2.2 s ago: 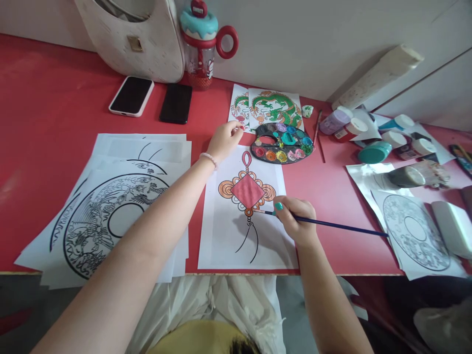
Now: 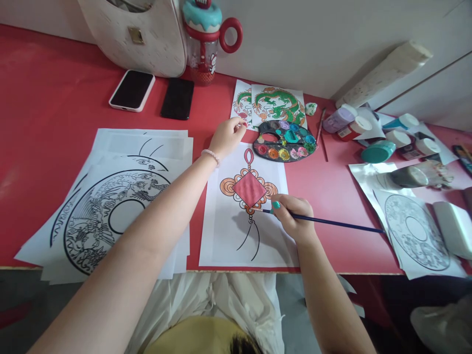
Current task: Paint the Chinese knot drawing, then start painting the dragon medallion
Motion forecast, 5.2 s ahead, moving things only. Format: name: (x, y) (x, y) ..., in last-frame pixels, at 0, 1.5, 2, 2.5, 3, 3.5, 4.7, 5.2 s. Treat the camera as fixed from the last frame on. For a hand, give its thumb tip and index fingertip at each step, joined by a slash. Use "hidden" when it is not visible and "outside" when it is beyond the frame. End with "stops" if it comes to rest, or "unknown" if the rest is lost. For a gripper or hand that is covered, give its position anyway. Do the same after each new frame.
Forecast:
long blue paintbrush: (319, 221) (313, 218) (312, 219) (315, 220) (324, 219) (314, 220) (311, 220) (309, 220)

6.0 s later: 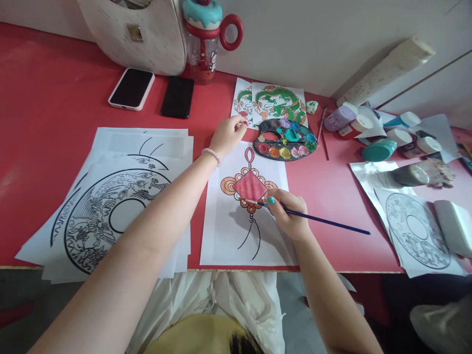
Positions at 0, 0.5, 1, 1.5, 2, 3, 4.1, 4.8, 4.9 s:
long blue paintbrush: (308, 216) (308, 216) (302, 217) (298, 216) (298, 215) (306, 217) (304, 216) (333, 197) (335, 196)
right hand: (268, 198)/(274, 211) (267, 197)/(274, 212) (262, 200)/(268, 210) (260, 200)/(266, 210) (260, 196)/(268, 207) (265, 197)/(272, 212) (264, 197)/(270, 210) (326, 172)/(313, 189) (319, 173)/(310, 192)

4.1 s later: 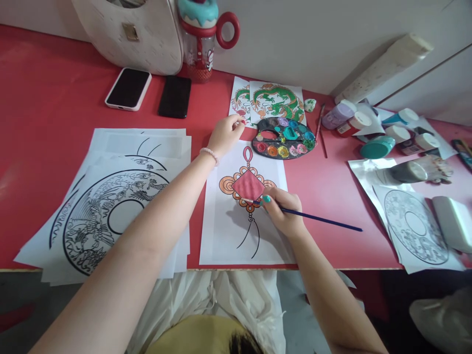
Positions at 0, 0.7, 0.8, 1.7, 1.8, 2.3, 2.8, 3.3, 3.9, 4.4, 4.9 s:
long blue paintbrush: (302, 214) (332, 195) (333, 194) (326, 199) (319, 199) (322, 201) (325, 201) (326, 202) (322, 173) (340, 169) (340, 205)
right hand: (263, 196)/(269, 209) (324, 170)/(311, 187) (318, 172)/(308, 190) (304, 175)/(306, 195) (298, 176)/(304, 195) (300, 176)/(308, 197) (305, 177)/(310, 199) (306, 177)/(308, 198) (296, 155)/(300, 166) (314, 148)/(313, 170) (310, 180)/(311, 203)

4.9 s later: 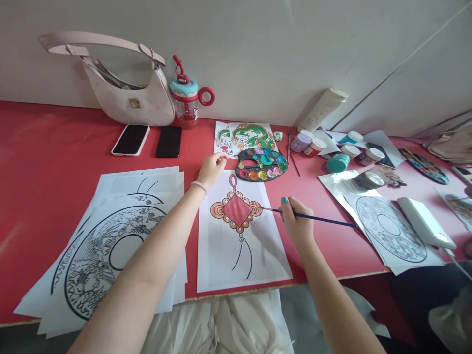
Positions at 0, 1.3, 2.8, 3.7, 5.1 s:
long blue paintbrush: (308, 216) (307, 224) (309, 217) (288, 187) (302, 218)
right hand: (282, 198)/(289, 217) (278, 205)/(286, 225) (280, 199)/(289, 219) (266, 177)/(271, 182) (271, 210)/(278, 215)

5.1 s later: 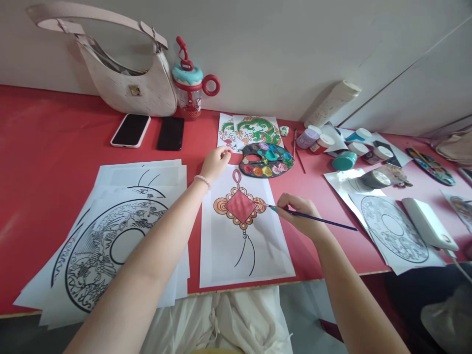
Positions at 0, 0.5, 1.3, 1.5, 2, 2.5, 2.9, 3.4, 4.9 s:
long blue paintbrush: (308, 216) (306, 216) (312, 214) (312, 214) (315, 217) (315, 217) (313, 218) (297, 182) (306, 213)
right hand: (276, 208)/(284, 213) (277, 207)/(286, 212) (280, 205)/(287, 211) (280, 205)/(288, 211) (284, 208)/(292, 215) (283, 208)/(291, 214) (282, 211)/(288, 217) (273, 174)/(280, 178) (275, 201)/(288, 212)

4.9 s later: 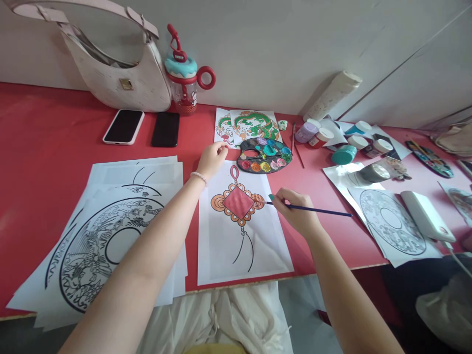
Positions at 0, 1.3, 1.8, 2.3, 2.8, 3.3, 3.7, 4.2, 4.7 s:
long blue paintbrush: (305, 208) (309, 215) (312, 212) (312, 210) (307, 209) (298, 207) (305, 199) (289, 170) (268, 211)
right hand: (274, 197)/(286, 207) (277, 203)/(287, 214) (278, 200)/(288, 211) (279, 200)/(291, 211) (273, 196)/(283, 206) (269, 196)/(277, 205) (271, 188)/(280, 197) (268, 164)/(277, 169) (239, 200)/(247, 209)

